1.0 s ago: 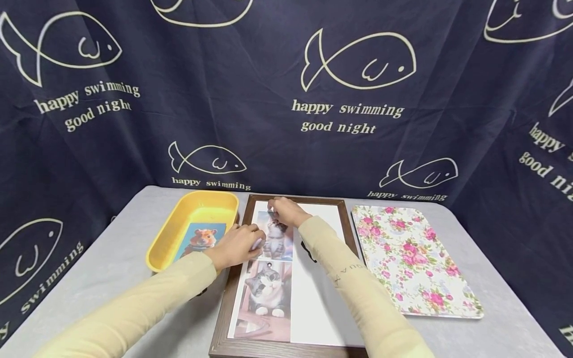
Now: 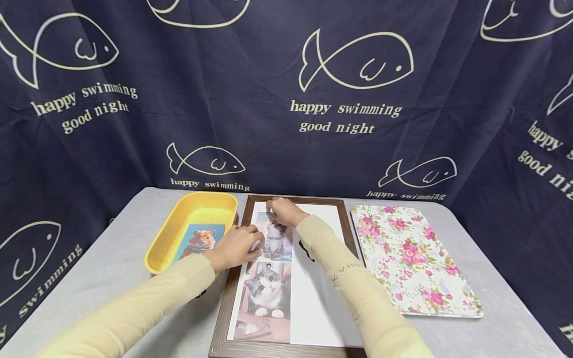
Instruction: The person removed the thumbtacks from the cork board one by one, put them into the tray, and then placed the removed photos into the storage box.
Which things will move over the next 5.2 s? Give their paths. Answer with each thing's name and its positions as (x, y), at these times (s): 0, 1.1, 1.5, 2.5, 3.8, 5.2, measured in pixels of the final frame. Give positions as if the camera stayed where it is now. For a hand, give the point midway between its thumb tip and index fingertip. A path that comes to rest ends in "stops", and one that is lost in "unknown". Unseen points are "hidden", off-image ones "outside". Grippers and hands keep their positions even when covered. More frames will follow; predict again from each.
small clear thumbtack: (270, 213) (269, 213) (271, 213) (269, 213) (272, 207) (305, 208)
right hand: (277, 214) (275, 214) (276, 213) (274, 215) (277, 211) (310, 213)

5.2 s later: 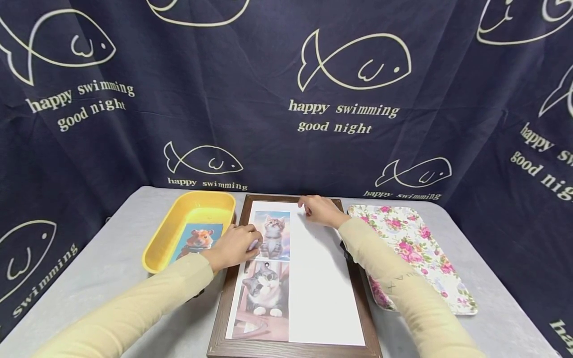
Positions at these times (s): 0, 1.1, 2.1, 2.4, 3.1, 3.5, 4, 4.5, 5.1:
small clear thumbtack: (303, 208) (340, 207) (356, 215) (357, 216) (358, 217) hidden hidden hidden hidden
right hand: (308, 213) (348, 210) (365, 219) (366, 220) (367, 220) (364, 215) (350, 212) (332, 215) (312, 217)

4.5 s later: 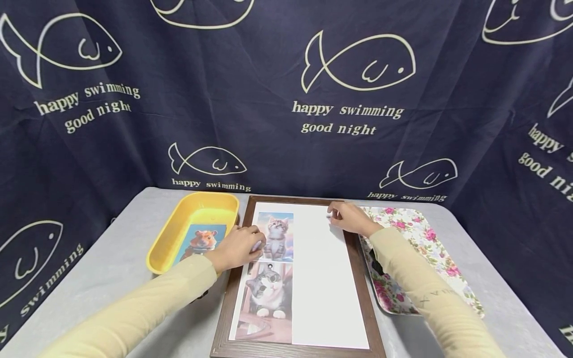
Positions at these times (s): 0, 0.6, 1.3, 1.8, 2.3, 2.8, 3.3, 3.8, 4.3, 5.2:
left hand: (268, 250) (268, 251) (268, 250) (268, 251) (266, 251) (265, 241) (259, 232) (240, 226) (218, 225) (181, 220)
right hand: (336, 217) (315, 219) (298, 218) (294, 219) stops

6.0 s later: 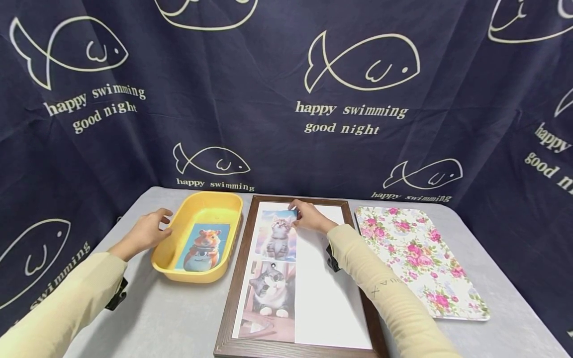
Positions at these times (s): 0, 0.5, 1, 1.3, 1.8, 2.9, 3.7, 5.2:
kitten photo with blue sky background: (276, 235) (276, 233) (275, 230) (275, 225) (274, 217) (245, 221) (220, 227) (208, 241)
right hand: (296, 217) (295, 212) (297, 205) (297, 202) (296, 196) (269, 198) (245, 201) (228, 216)

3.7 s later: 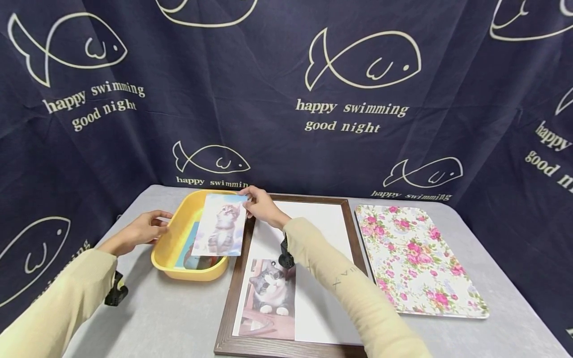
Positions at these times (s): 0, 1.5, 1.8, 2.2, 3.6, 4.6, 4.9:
kitten photo with blue sky background: (220, 225) (212, 239) stops
left hand: (175, 225) (174, 226) (175, 226) (175, 226) (181, 209) (213, 219) (221, 224)
right hand: (245, 200) (229, 215) (228, 217) (228, 217) (248, 209) (269, 233) (272, 238)

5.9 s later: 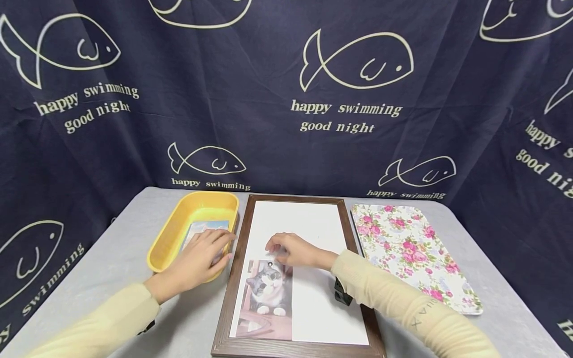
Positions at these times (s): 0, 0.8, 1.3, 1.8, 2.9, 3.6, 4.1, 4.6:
left hand: (239, 247) (252, 267) (257, 281) (258, 284) stops

